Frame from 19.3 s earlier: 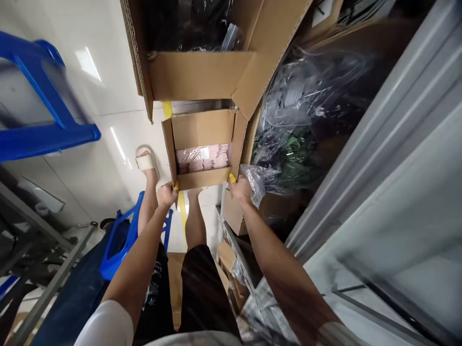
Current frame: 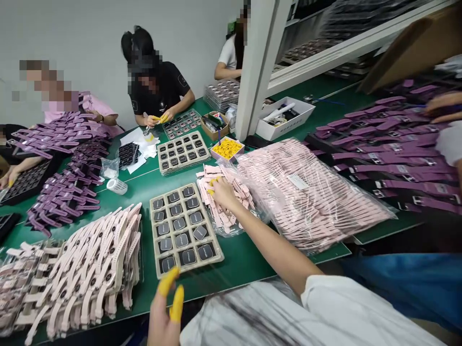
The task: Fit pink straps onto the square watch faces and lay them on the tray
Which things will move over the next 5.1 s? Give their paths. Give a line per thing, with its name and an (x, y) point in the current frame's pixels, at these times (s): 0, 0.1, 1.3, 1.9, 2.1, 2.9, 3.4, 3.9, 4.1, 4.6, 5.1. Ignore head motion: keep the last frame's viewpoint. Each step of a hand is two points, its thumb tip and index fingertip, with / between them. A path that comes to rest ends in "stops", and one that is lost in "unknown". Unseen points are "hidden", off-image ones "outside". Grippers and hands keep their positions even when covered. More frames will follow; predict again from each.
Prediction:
square watch face: (188, 192) (188, 192) (184, 232) (209, 246) (211, 244) (199, 246) (207, 240) (206, 240) (207, 242) (199, 246) (191, 202)
pair of pink strap halves: hidden hidden (222, 245) (217, 252) (217, 247) (213, 247) (214, 251) (212, 242) (212, 243) (213, 245) (201, 201)
left hand: (182, 249)/(180, 234) (182, 227)/(185, 213) (185, 235)/(187, 227) (209, 255)/(214, 237) (211, 256)/(214, 234) (201, 246)/(200, 243) (207, 246)/(210, 230) (206, 248)/(209, 229) (207, 252)/(209, 232) (189, 254)/(197, 229) (176, 200)/(183, 199)
right hand: (210, 188)/(210, 187) (213, 186)/(212, 187) (213, 240)/(215, 245) (215, 249)/(217, 258) (216, 244)/(219, 255) (207, 247)/(214, 258) (209, 242)/(214, 254) (208, 237)/(212, 246) (206, 239)/(213, 248) (211, 249)/(217, 254) (210, 195)/(211, 197)

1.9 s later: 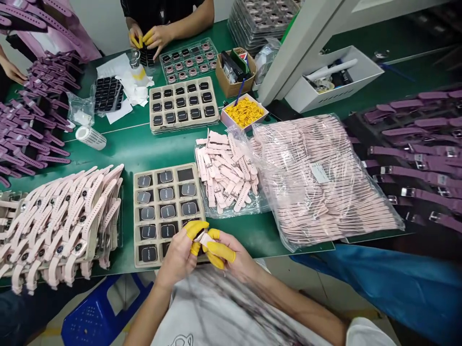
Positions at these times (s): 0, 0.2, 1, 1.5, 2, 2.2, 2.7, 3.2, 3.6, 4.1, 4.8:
square watch face: (200, 235) (202, 233) (187, 232) (198, 227) (197, 226) (197, 229) (187, 231) (183, 174) stops
square watch face: (165, 177) (165, 177) (165, 177) (165, 177) (165, 177) (165, 177) (165, 177) (163, 178) (161, 179) (162, 210) (190, 235)
pair of pink strap halves: (208, 243) (209, 238) (204, 235) (205, 241) (204, 231) (203, 231) (204, 234) (196, 176) stops
pair of pink strap halves: hidden hidden hidden hidden hidden hidden hidden hidden hidden (223, 211) (200, 240)
left hand: (198, 242)/(207, 225) (200, 245)/(207, 222) (189, 233)/(188, 227) (197, 233)/(204, 216) (195, 235)/(203, 216) (196, 240)/(202, 219) (174, 239)/(188, 215) (164, 170)/(173, 169) (165, 184)/(166, 181) (168, 211)/(172, 201) (192, 242)/(198, 224)
right hand: (207, 242)/(207, 249) (209, 237)/(210, 245) (198, 238)/(203, 247) (201, 234)/(205, 244) (200, 227)/(203, 235) (198, 229)/(204, 237) (202, 241)/(207, 244) (209, 170)/(209, 172) (224, 158)/(225, 161) (222, 192)/(213, 203) (198, 240)/(199, 245)

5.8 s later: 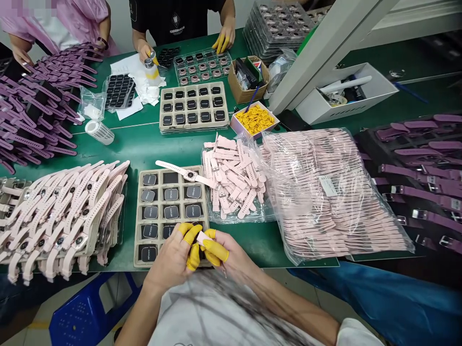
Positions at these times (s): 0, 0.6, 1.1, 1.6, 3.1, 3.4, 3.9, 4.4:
square watch face: (197, 236) (170, 230) (203, 237) (199, 237) (168, 180) stops
square watch face: (149, 180) (149, 180) (149, 180) (149, 180) hidden hidden (143, 178) (195, 233)
pair of pink strap halves: (204, 239) (185, 243) (206, 247) (204, 249) (181, 182) stops
pair of pink strap halves: hidden hidden hidden hidden hidden hidden (235, 161) (201, 242)
left hand: (197, 249)/(206, 228) (168, 232)/(166, 227) (203, 244)/(213, 227) (195, 243)/(207, 226) (142, 176)/(153, 174) (145, 176)/(147, 174) (146, 179)/(146, 178) (195, 241)/(205, 224)
right hand: (200, 239)/(203, 248) (201, 255)/(207, 265) (203, 246)/(206, 255) (205, 239)/(206, 248) (189, 182)/(191, 185) (207, 169)/(211, 166) (234, 159)/(235, 159) (196, 241)/(196, 249)

